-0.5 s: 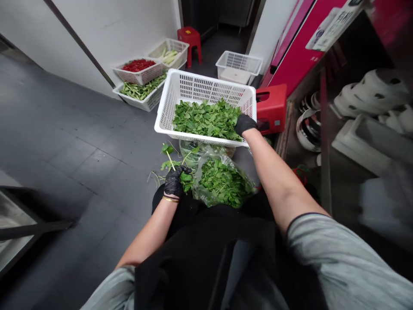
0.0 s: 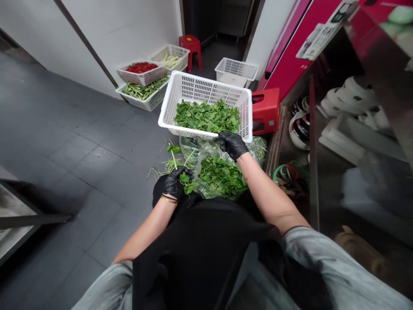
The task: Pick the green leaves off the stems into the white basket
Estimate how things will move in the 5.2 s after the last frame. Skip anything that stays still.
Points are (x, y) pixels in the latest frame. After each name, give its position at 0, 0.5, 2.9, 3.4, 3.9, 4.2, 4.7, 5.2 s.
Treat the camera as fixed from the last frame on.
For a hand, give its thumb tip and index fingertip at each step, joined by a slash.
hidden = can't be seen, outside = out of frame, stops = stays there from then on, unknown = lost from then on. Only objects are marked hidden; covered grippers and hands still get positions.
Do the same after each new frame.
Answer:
leafy sprig with thick pale stem: (175, 162) (159, 167) hidden (108, 194) (138, 157) (150, 153) (196, 191) (198, 184)
thin bare green stem: (188, 158) (192, 165) hidden (115, 179) (150, 150) hidden hidden hidden
left hand: (185, 167)/(185, 171) (176, 169)/(175, 169) unknown
right hand: (212, 139)/(213, 143) (193, 159)/(195, 163) unknown

